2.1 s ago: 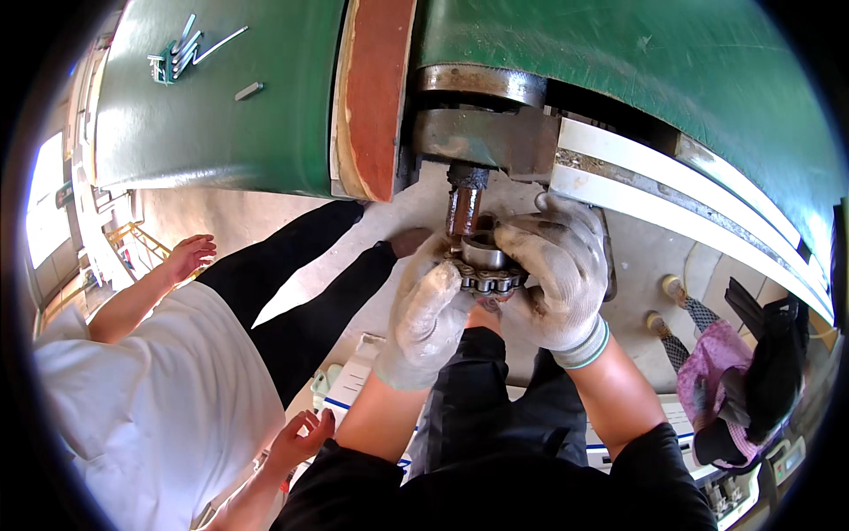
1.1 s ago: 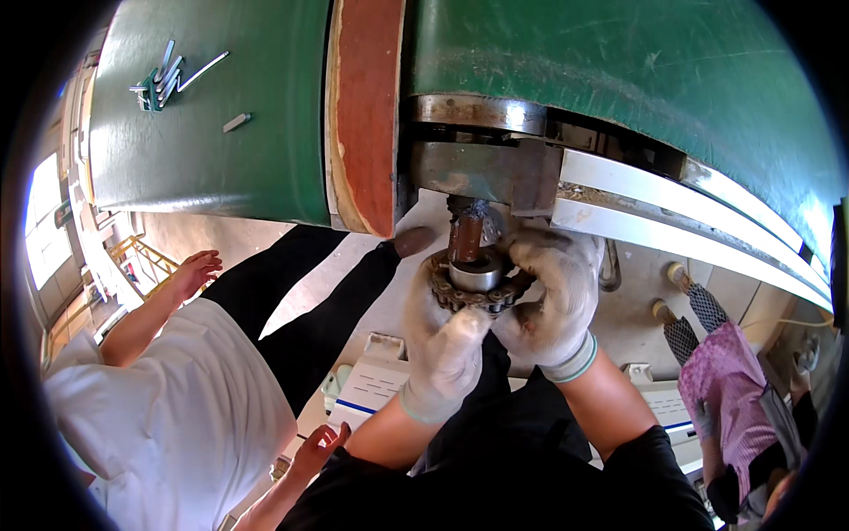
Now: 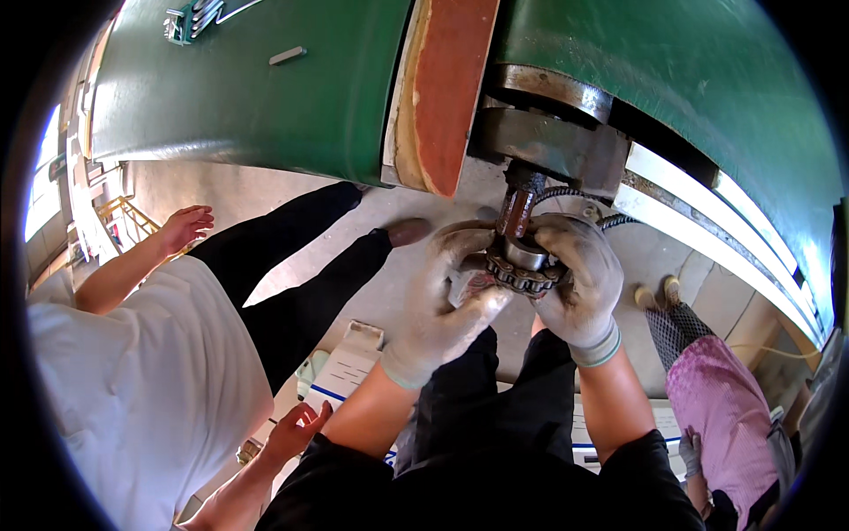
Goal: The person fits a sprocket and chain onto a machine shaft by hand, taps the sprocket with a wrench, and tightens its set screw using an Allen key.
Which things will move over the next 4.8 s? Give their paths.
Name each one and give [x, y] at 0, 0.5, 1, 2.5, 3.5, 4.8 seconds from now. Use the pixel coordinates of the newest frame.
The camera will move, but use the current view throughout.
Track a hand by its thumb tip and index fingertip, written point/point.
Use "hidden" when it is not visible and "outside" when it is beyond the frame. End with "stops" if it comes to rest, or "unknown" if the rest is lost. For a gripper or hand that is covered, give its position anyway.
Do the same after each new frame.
steel sprocket with hub: [525, 256] [523, 274] [526, 282] [525, 261] [518, 245] [496, 252]
dark roller chain: [521, 279] [519, 295] [520, 307] [506, 284] [485, 262] [476, 268]
left hand: [501, 296]/[484, 232] [499, 301]/[493, 264] [500, 308]/[495, 278] [468, 288]/[480, 255] [439, 274]/[457, 242] [434, 262]/[445, 233]
right hand: [513, 287]/[540, 237] [514, 308]/[539, 253] [502, 309]/[537, 274] [524, 288]/[528, 244] [514, 269]/[519, 222] [490, 268]/[504, 222]

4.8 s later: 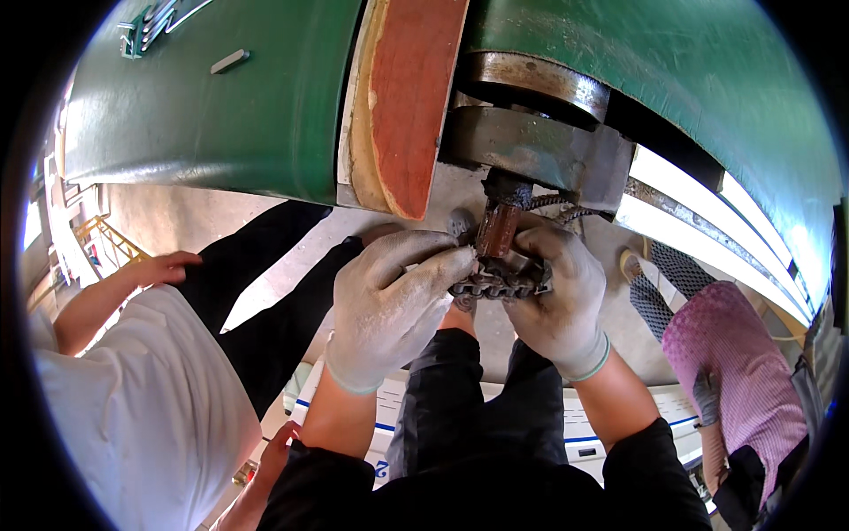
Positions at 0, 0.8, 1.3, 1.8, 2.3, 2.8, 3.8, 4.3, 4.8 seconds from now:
steel sprocket with hub: [511, 269] [488, 268] [513, 288] [515, 275] [532, 271] [484, 268] [500, 275] [540, 278] [509, 285]
dark roller chain: [494, 288] [465, 299] [500, 316] [506, 299] [526, 294] [468, 291] [486, 293] [526, 304] [495, 310]
left hand: [450, 285]/[465, 257] [421, 288]/[435, 260] [470, 316]/[463, 276] [466, 304]/[454, 260] [514, 349]/[486, 241] [511, 308]/[480, 246] [531, 323]/[489, 237] [555, 331]/[508, 249] [535, 337]/[489, 257]
right hand: [503, 284]/[521, 239] [499, 283]/[507, 248] [506, 297]/[519, 266] [491, 286]/[509, 256] [510, 281]/[526, 247] [479, 289]/[499, 226] [508, 303]/[511, 252] [529, 296]/[559, 268] [524, 306]/[533, 266]

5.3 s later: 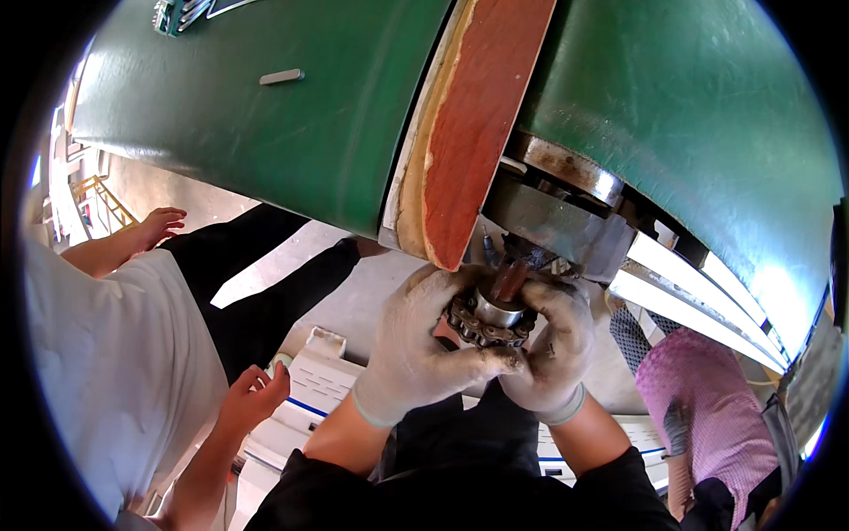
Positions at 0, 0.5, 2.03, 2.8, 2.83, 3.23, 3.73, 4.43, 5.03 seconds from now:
steel sprocket with hub: [497, 312] [491, 308] [505, 313] [508, 309] [507, 310] [499, 326] [502, 324] [513, 322] [517, 309]
dark roller chain: [484, 332] [471, 333] [484, 335] [476, 328] [474, 326] [482, 309] [484, 308] [497, 301] [499, 295]
left hand: [522, 367]/[488, 280] [501, 353]/[473, 270] [510, 358]/[508, 343] [495, 351]/[495, 306] [493, 349]/[495, 307] [465, 343]/[481, 325] [474, 345]/[486, 322] [484, 339]/[497, 314] [498, 339]/[488, 300]
right hand: [501, 337]/[525, 288] [486, 335]/[496, 290] [504, 339]/[516, 287] [500, 345]/[530, 300] [498, 344]/[531, 301] [490, 356]/[517, 310] [495, 354]/[515, 314] [517, 345]/[521, 305] [521, 328]/[524, 294]

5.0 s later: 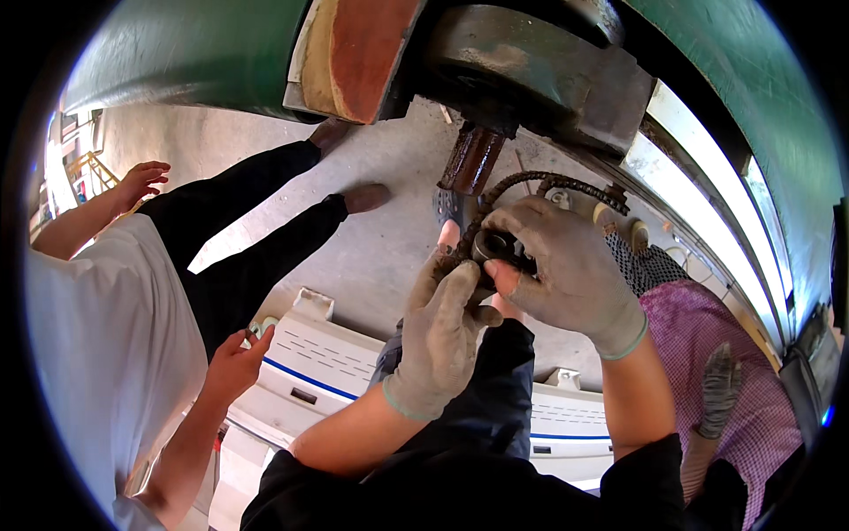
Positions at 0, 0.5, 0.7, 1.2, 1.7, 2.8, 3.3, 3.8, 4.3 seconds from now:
steel sprocket with hub: [495, 248] [489, 242] [486, 238] [502, 239] [492, 242] [514, 249] [491, 247] [552, 219] [461, 223]
dark roller chain: [472, 230] [469, 218] [462, 209] [475, 213] [468, 228] [466, 239] [454, 229] [442, 247] [418, 213]
left hand: [470, 283]/[462, 240] [447, 239]/[480, 212] [446, 240]/[481, 209] [471, 242]/[493, 202] [475, 248]/[493, 229] [474, 255]/[485, 228] [453, 245]/[483, 231] [389, 237]/[437, 223] [392, 233]/[440, 222]
right hand: [497, 270]/[502, 228] [498, 276]/[505, 221] [520, 278]/[527, 223] [524, 263]/[511, 197] [503, 274]/[487, 212] [503, 278]/[519, 221] [501, 294]/[499, 222] [526, 262]/[538, 185] [498, 247]/[444, 217]

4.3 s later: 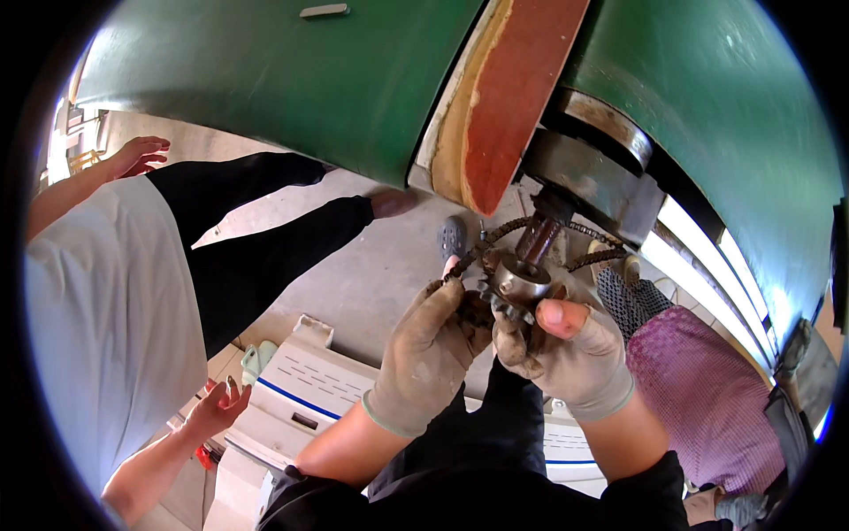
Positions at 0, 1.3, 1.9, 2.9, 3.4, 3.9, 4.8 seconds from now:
steel sprocket with hub: [520, 284] [505, 286] [510, 270] [500, 267] [507, 272] [506, 265] [509, 236]
dark roller chain: [466, 265] [459, 264] [456, 266] [441, 277] [451, 276] [440, 289] [603, 255]
left hand: [444, 283]/[483, 274] [431, 277]/[475, 265] [447, 289]/[482, 270] [434, 302]/[465, 288] [435, 300]/[471, 288] [457, 315]/[479, 288] [436, 297]/[483, 285]
right hand: [552, 305]/[502, 277] [542, 306]/[482, 272] [544, 287]/[493, 269] [558, 263]/[491, 261] [571, 265]/[503, 299] [562, 261]/[504, 254] [583, 230]/[501, 255]

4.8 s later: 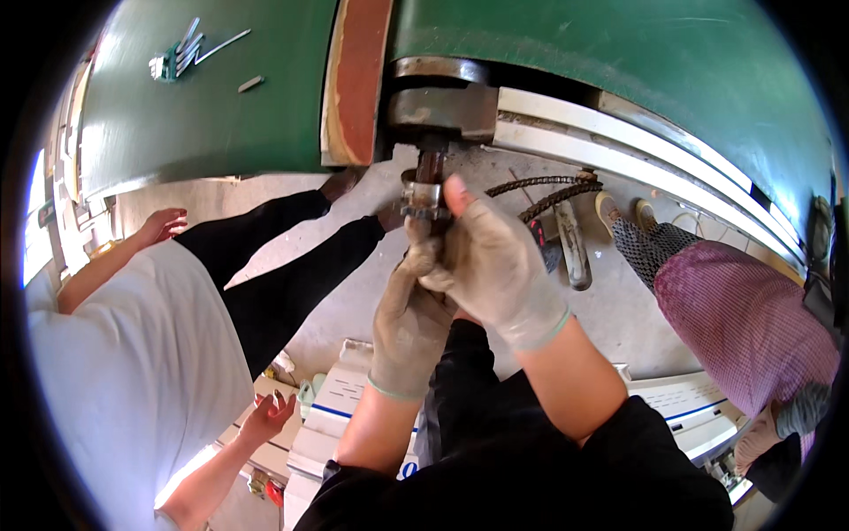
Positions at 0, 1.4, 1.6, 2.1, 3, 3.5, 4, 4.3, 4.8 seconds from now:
steel sprocket with hub: [424, 198] [450, 192] [446, 193] [462, 207] [457, 249] [453, 251] [442, 243] [447, 239] [437, 236]
dark roller chain: [531, 192] [425, 239] [429, 239] [458, 263] [446, 278] [440, 277] [427, 267] [431, 265] [431, 259]
left hand: [400, 264]/[433, 245] [412, 259]/[413, 223] [401, 254]/[419, 222] [421, 276]/[424, 250] [416, 283]/[429, 248] [416, 280]/[433, 243] [397, 267]/[424, 233] [426, 271]/[413, 224] [448, 278]/[402, 219]
right hand: [470, 172]/[419, 212] [486, 202]/[483, 171] [459, 196]/[450, 183] [464, 211]/[459, 198] [446, 267]/[456, 239] [438, 266]/[451, 243] [441, 293]/[443, 228] [445, 294]/[450, 220] [449, 283]/[443, 200]

